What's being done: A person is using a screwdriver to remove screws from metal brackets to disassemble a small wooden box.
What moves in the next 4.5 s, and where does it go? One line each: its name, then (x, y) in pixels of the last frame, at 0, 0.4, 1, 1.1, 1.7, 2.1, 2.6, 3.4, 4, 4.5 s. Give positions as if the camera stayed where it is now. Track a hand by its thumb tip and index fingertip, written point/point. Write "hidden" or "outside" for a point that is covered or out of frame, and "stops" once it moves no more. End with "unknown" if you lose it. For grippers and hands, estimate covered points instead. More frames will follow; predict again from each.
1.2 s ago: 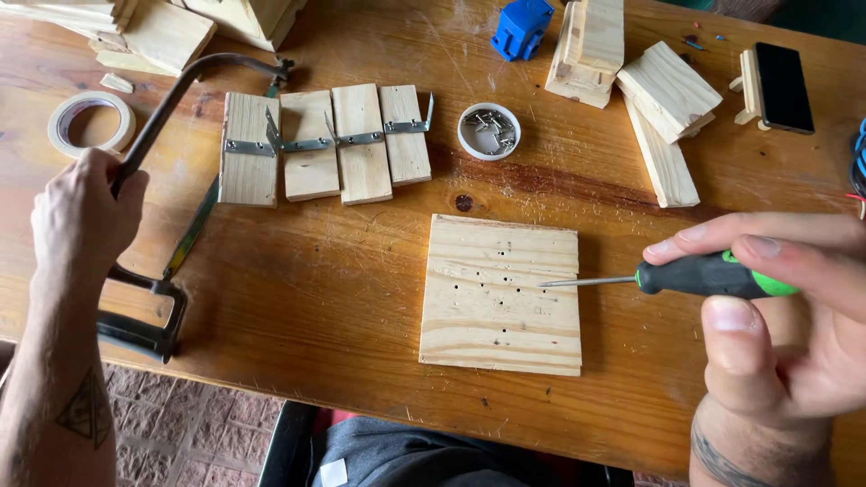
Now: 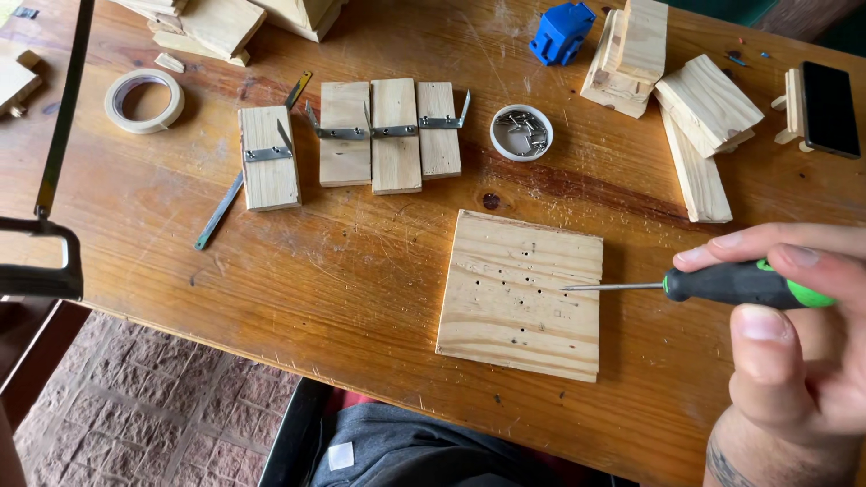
loose hacksaw blade: (233, 189) (233, 189) (233, 189) (233, 189) (233, 182) (230, 175) (225, 182) (265, 117) stops
wooden block with metal bracket: (269, 157) (269, 157) (269, 157) (269, 157) (269, 157) (257, 159) (251, 162) (292, 146) (292, 141) (296, 132)
right hand: (764, 307)/(785, 260) (759, 311)/(776, 263) (748, 304)/(758, 253) (747, 304)/(756, 253) (738, 309)/(741, 256) (744, 310)/(744, 257) (751, 310)/(745, 255) (754, 310)/(741, 255) stops

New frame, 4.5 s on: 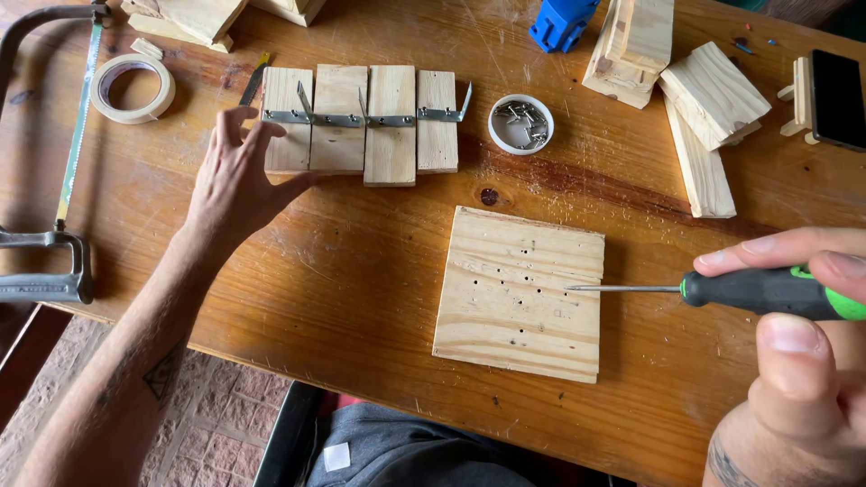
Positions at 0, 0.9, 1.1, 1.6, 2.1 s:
black and green screwdriver: (725, 289) (734, 282) (729, 281) (741, 280) (750, 279)
left hand: (312, 179)/(283, 138) (394, 180)/(392, 158) (449, 185)/(465, 161) (441, 192)/(463, 171) (346, 175)/(367, 167)
right hand: (786, 315)/(758, 255) (804, 307)/(764, 256) (800, 306)/(759, 255) (817, 304)/(766, 258) (834, 296)/(769, 254)

